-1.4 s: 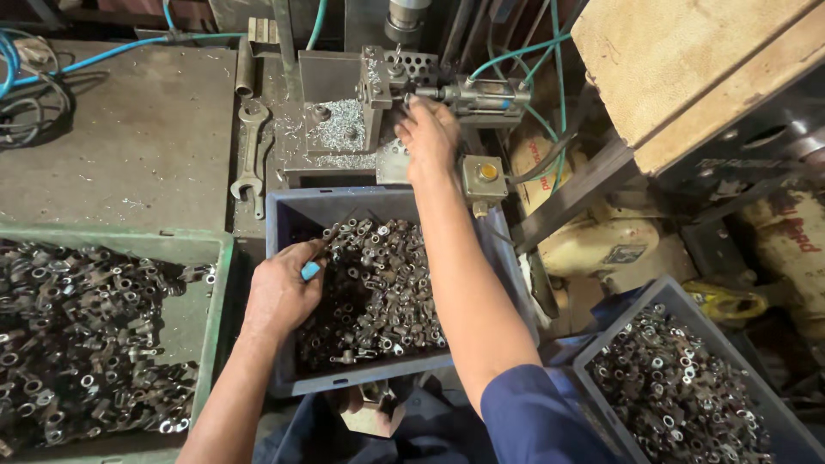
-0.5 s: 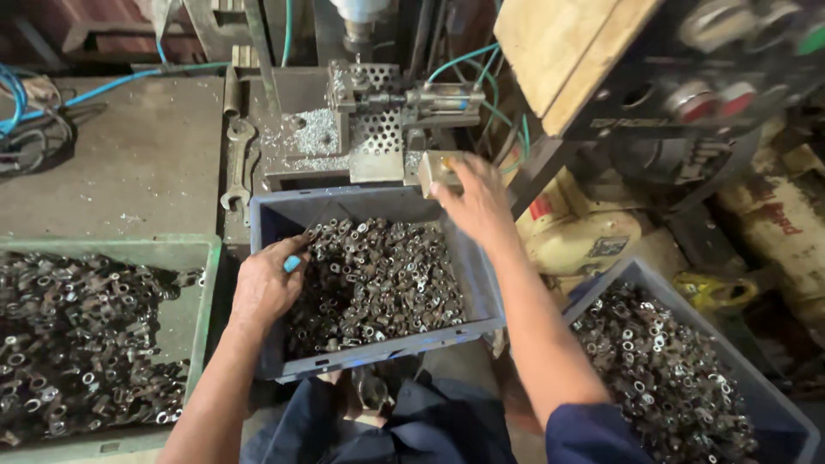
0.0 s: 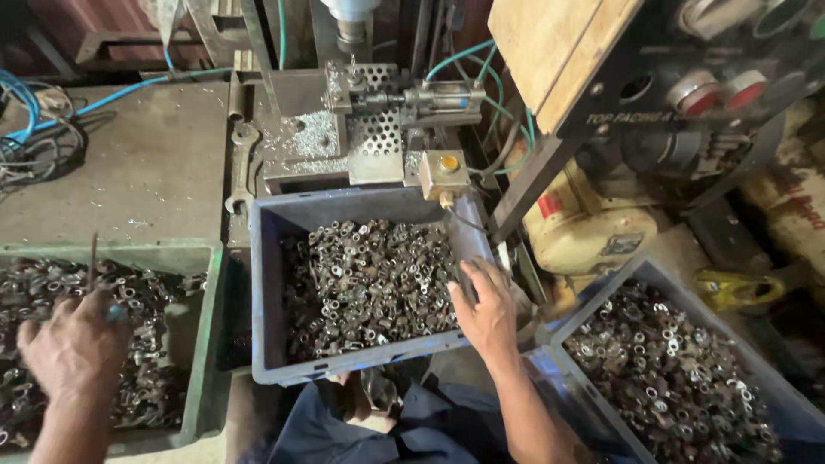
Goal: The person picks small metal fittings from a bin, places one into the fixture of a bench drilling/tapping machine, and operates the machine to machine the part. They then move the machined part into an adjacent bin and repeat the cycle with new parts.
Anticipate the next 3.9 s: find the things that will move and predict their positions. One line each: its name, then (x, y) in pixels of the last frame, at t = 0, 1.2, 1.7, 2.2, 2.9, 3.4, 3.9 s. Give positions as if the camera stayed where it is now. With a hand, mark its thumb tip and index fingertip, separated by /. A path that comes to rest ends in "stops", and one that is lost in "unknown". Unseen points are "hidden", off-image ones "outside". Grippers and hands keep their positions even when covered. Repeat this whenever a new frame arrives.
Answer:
blue-handled screwdriver: (95, 284) (76, 332) (325, 280) (336, 290) (312, 299) (306, 292) (332, 111)
small metal fitting: hidden hidden (358, 329) (385, 325) (502, 251) (484, 254) (486, 250)
left hand: (115, 313)/(111, 303) (112, 359)/(111, 349) (353, 320)/(349, 312) (363, 328)/(359, 311) (319, 354)/(323, 309) (307, 307)/(303, 284) (319, 121)/(332, 112)
right hand: (454, 284)/(466, 263) (453, 286)/(462, 268) (368, 344)/(361, 316) (395, 334)/(389, 317) (500, 255)/(508, 243) (483, 266)/(488, 259) (478, 268)/(482, 259)

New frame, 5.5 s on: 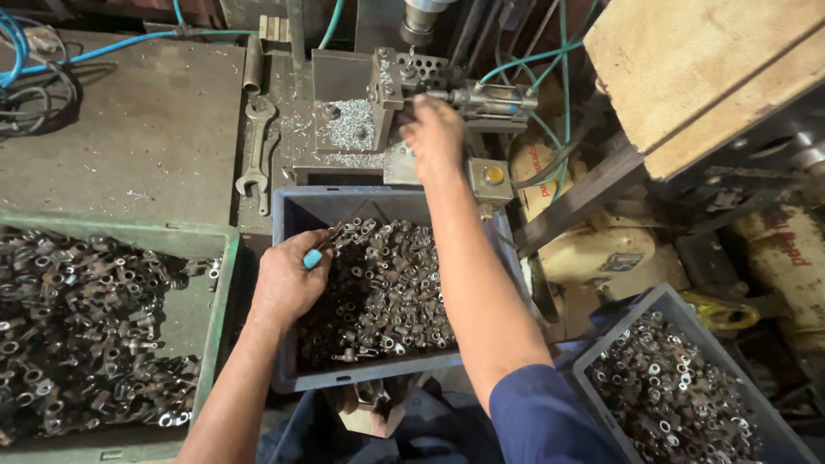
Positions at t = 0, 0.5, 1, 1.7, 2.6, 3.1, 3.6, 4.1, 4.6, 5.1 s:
blue-handled screwdriver: (333, 237) (324, 230) (103, 276) (103, 305) (194, 309) (356, 275) (321, 288) (320, 289) (330, 228) (384, 103)
small metal fitting: hidden hidden hidden hidden (236, 319) (421, 311) (520, 272) (523, 267) (515, 265) (509, 268)
left hand: (328, 250)/(325, 232) (328, 246)/(323, 226) (114, 310)/(117, 306) (110, 350)/(111, 359) (231, 315)/(223, 306) (379, 310)/(366, 305) (336, 320)/(330, 311) (325, 320)/(314, 291) (330, 242)/(326, 226) (371, 102)/(371, 101)
right hand: (422, 97)/(421, 96) (477, 192)/(497, 174) (464, 306)/(476, 285) (459, 305)/(468, 285) (393, 330)/(396, 297) (417, 317)/(418, 289) (507, 281)/(518, 265) (514, 281)/(524, 267) (509, 280)/(517, 271) (503, 281)/(510, 273)

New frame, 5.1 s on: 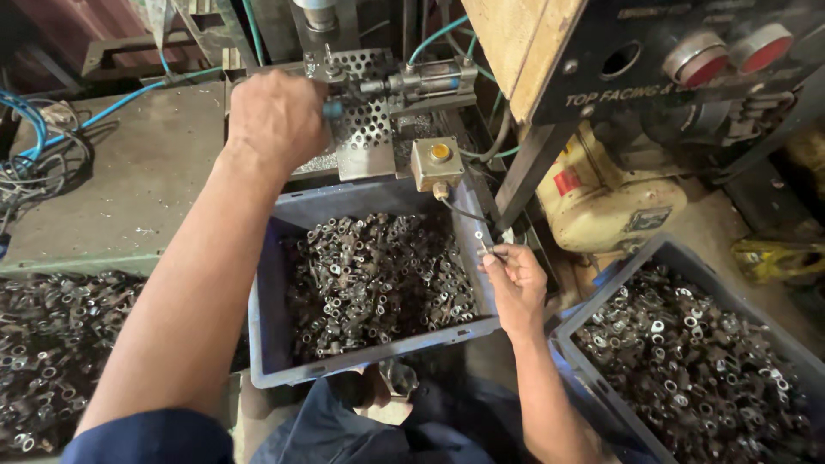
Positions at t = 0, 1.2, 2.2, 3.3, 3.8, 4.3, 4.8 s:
blue-handled screwdriver: (322, 108) (305, 192) (313, 239) (110, 304) (121, 336) (219, 316) (316, 268)
small metal fitting: (485, 246) (480, 247) (363, 91) (339, 86) stops
small metal fitting: hidden hidden hidden hidden hidden (269, 322) (371, 313)
left hand: (308, 110)/(310, 109) (314, 207)/(313, 195) (307, 256)/(309, 236) (133, 334)/(130, 343) (138, 367)/(136, 375) (257, 328)/(249, 318) (359, 306)/(351, 302)
right hand: (487, 261)/(494, 251) (489, 257)/(490, 248) (371, 91)/(376, 90) (455, 277)/(469, 253) (447, 282)/(458, 262) (376, 318)/(375, 287) (378, 328)/(371, 306)

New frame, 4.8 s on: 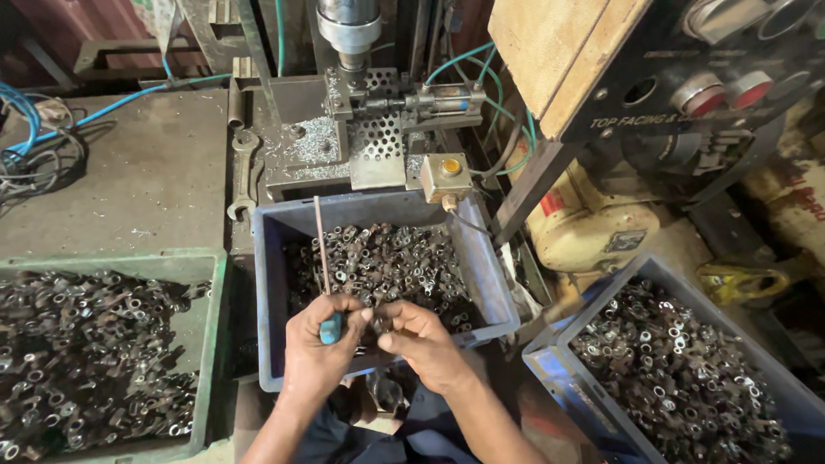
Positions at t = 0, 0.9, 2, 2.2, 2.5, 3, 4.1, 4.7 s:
blue-handled screwdriver: (326, 277) (296, 294) (337, 115) (345, 116) (348, 117) (312, 188) (318, 250) (265, 249)
small metal fitting: (378, 324) (488, 261) (482, 260) (480, 261) (479, 261) (475, 258) (358, 105) (358, 105)
left hand: (367, 316)/(359, 311) (306, 326)/(295, 290) (320, 121)/(319, 121) (327, 116)/(321, 120) (330, 119)/(326, 119) (325, 204)/(323, 190) (312, 261)/(314, 243) (273, 256)/(268, 241)
right hand: (383, 338)/(376, 317) (488, 272)/(491, 259) (476, 278)/(479, 267) (476, 279)/(478, 269) (477, 278)/(478, 268) (479, 270)/(481, 258) (383, 147)/(389, 125) (437, 255)/(451, 228)

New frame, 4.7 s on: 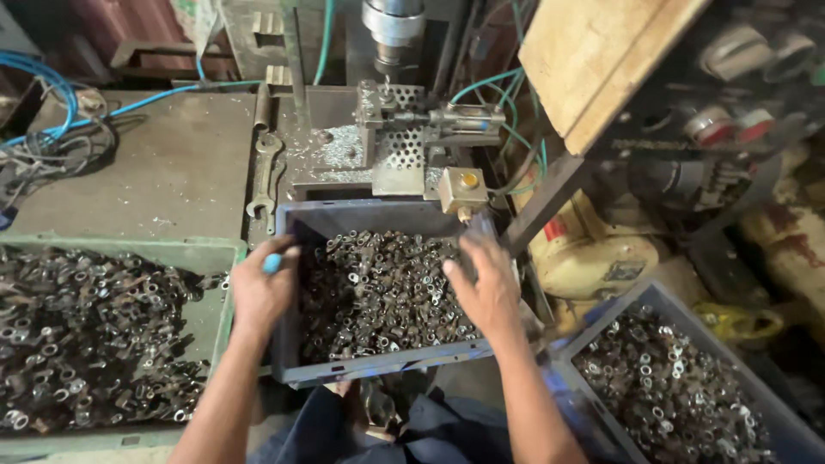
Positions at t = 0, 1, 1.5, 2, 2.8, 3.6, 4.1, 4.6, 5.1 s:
blue-handled screwdriver: (284, 245) (144, 324) (159, 360) (149, 362) (350, 351) (334, 294) (344, 152) (326, 136) (328, 247)
small metal fitting: hidden hidden hidden hidden (387, 349) (506, 282) (503, 278) (495, 279) (424, 192)
left hand: (290, 252)/(286, 237) (161, 376)/(151, 366) (156, 384)/(154, 371) (148, 366)/(149, 374) (365, 325)/(370, 337) (333, 337)/(327, 293) (336, 162)/(344, 145) (344, 152)/(342, 147) (323, 256)/(322, 241)
right hand: (450, 263)/(465, 238) (455, 296)/(463, 277) (456, 295)/(464, 277) (456, 296)/(464, 278) (380, 355)/(381, 323) (490, 291)/(505, 275) (488, 294)/(494, 281) (489, 294)/(491, 285) (439, 197)/(430, 188)

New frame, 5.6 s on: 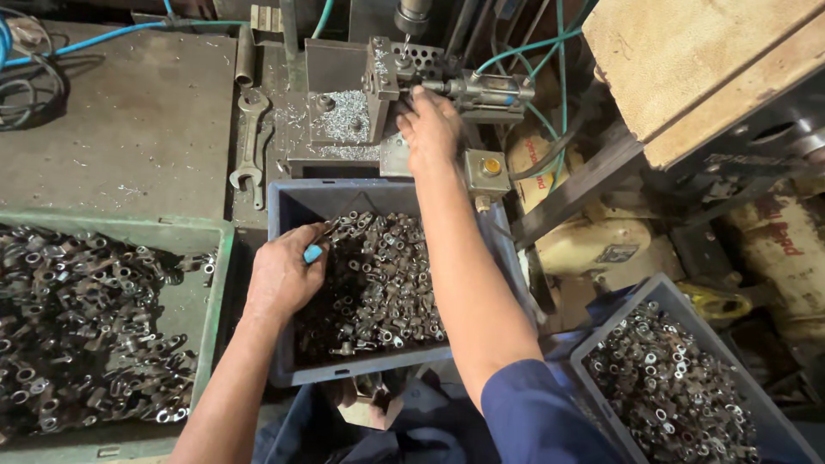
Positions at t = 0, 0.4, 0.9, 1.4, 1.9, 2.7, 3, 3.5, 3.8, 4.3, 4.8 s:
blue-handled screwdriver: (330, 232) (328, 232) (260, 233) (118, 296) (149, 322) (226, 300) (352, 282) (349, 273) (320, 286) (321, 263) (371, 91)
small metal fitting: hidden hidden hidden hidden hidden (287, 318) (378, 335) (389, 326) (487, 273) (505, 277) (499, 280)
left hand: (323, 247)/(322, 229) (322, 244)/(322, 225) (266, 240)/(266, 224) (124, 335)/(119, 340) (150, 349)/(146, 346) (254, 340)/(250, 319) (370, 337)/(365, 322) (377, 317)/(368, 309) (338, 319)/(333, 309) (326, 279)/(321, 246) (352, 96)/(353, 93)
right hand: (418, 90)/(419, 93) (447, 166)/(465, 137) (459, 262)/(475, 234) (454, 298)/(464, 277) (453, 297)/(463, 276) (377, 330)/(373, 294) (377, 348)/(377, 319) (393, 335)/(393, 312) (492, 282)/(488, 265) (517, 276)/(519, 268) (510, 282)/(509, 272)

